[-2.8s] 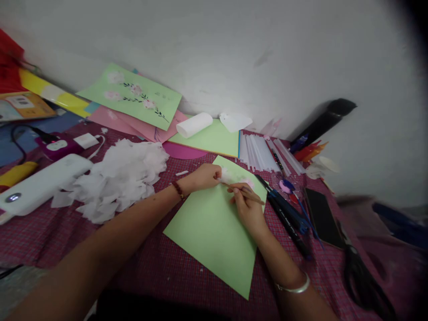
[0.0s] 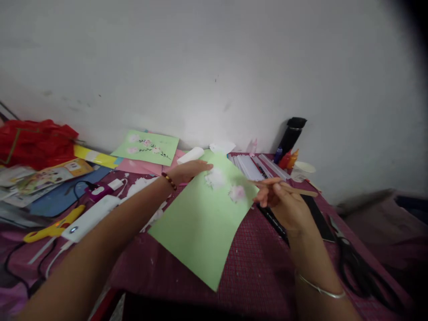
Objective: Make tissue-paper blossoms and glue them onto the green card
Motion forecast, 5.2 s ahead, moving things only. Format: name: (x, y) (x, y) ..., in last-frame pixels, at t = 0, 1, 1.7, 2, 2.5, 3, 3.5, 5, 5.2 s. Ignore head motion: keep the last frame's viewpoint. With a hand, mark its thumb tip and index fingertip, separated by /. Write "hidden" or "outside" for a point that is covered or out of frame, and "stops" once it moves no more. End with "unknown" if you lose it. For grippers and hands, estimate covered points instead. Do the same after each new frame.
green card with two tissue blossoms: (206, 217) (219, 191) (209, 209) stops
thin wooden stick tool: (286, 188) (257, 239) (236, 230) (243, 224) (244, 229) (248, 228) (249, 225) (254, 232) (252, 233)
right hand: (273, 186)/(262, 186) (245, 230)/(247, 228) (227, 230)/(224, 235) (235, 222)/(233, 224) (235, 227)/(233, 229) (239, 226)/(238, 231) (240, 222)/(239, 227) (245, 227)/(243, 232) (242, 230)/(241, 234)

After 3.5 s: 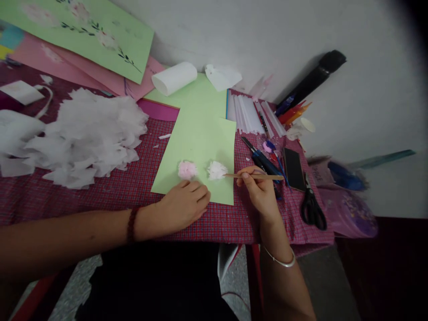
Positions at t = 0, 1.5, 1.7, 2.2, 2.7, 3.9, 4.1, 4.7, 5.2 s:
thin wooden stick tool: (254, 177) (257, 184) (254, 184) (234, 205) (238, 202) (246, 196) (247, 194) (241, 199) (248, 203)
left hand: (206, 207)/(206, 200) (212, 188)/(211, 186) (211, 187)/(211, 184) (206, 208)/(210, 202) (208, 206)/(209, 203) (214, 193)/(214, 190) (213, 184)/(219, 180) (213, 185)/(218, 179) (205, 178)/(218, 171)
right hand: (243, 173)/(240, 177) (248, 178)/(244, 182) (244, 180)/(240, 183) (228, 204)/(220, 195) (232, 202)/(225, 193) (237, 193)/(229, 187) (241, 192)/(232, 188) (237, 199)/(227, 193) (243, 200)/(234, 196)

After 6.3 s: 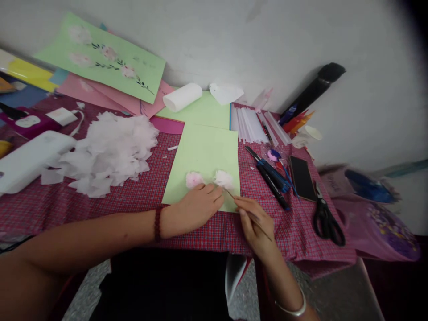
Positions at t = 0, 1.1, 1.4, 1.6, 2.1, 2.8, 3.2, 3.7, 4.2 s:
green card with two tissue blossoms: (206, 164) (206, 164) (206, 164) (206, 164) (205, 164) (214, 150) (214, 141) (201, 174) (208, 183)
thin wooden stick tool: (248, 214) (223, 203) (242, 207) (236, 214) (238, 213) (270, 223) (266, 215) (258, 196) (250, 176)
left hand: (215, 204)/(217, 202) (172, 207)/(175, 206) (178, 168)/(176, 173) (205, 132)/(201, 133) (231, 130)/(224, 129) (237, 97)/(236, 98) (166, 139)/(168, 133) (167, 224)/(173, 222) (159, 234)/(157, 245)
right hand: (242, 211)/(234, 203) (218, 202)/(211, 192) (237, 206)/(228, 200) (233, 211)/(223, 209) (233, 210)/(221, 208) (266, 216)/(259, 214) (272, 212)/(262, 210) (273, 208)/(273, 203) (254, 175)/(245, 174)

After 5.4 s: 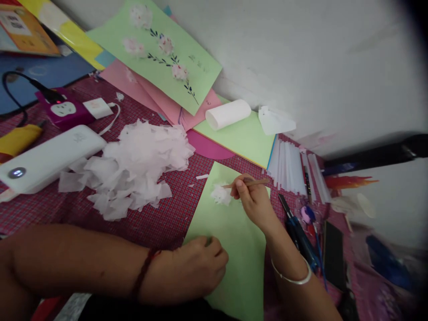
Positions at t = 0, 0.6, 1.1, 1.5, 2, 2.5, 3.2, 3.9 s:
thin wooden stick tool: (246, 184) (241, 177) (250, 194) (252, 211) (264, 229) (278, 232) (308, 255) (263, 241)
left hand: (215, 274)/(213, 271) (212, 272)/(209, 269) (210, 272)/(210, 267) (209, 268)/(210, 265) (209, 299)/(209, 272) (202, 308)/(211, 288) (202, 278)/(205, 275) (181, 292)/(192, 281)
right hand: (237, 180)/(233, 194) (238, 172)/(236, 185) (244, 191)/(240, 198) (246, 203)/(240, 208) (255, 224)/(248, 225) (267, 227)/(258, 225) (294, 241)/(286, 229) (272, 237)/(257, 232)

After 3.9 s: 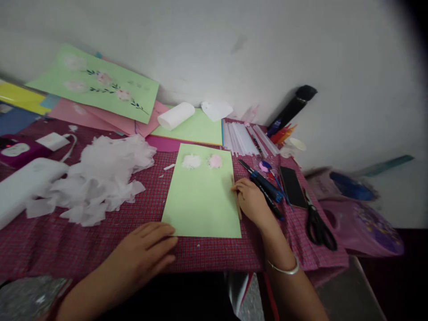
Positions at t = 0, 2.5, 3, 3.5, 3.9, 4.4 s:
thin wooden stick tool: (237, 197) hidden hidden (242, 187) stops
yellow hot glue gun: hidden outside outside (98, 184) (250, 226) (248, 213)
left hand: (172, 252)/(180, 243) outside outside (82, 245)/(77, 236) (213, 283)/(221, 265) (182, 278)/(188, 244)

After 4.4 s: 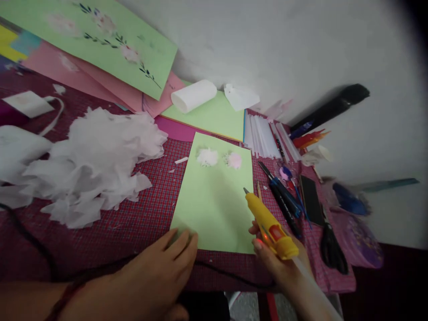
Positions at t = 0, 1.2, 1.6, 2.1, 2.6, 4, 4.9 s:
yellow hot glue gun: (270, 228) (262, 205) (262, 203) (263, 201) (262, 202) (263, 204) (265, 194)
left hand: (190, 298)/(198, 256) (191, 279)/(197, 258) (192, 283)/(197, 258) (195, 284)/(197, 257) (196, 286)/(198, 257) (187, 275)/(198, 254) (181, 276)/(202, 257)
right hand: (255, 239)/(256, 226) (252, 213)/(252, 212) (252, 209)/(256, 213) (254, 210)/(260, 217) (253, 209)/(259, 215) (251, 210)/(256, 212) (259, 195)/(261, 208)

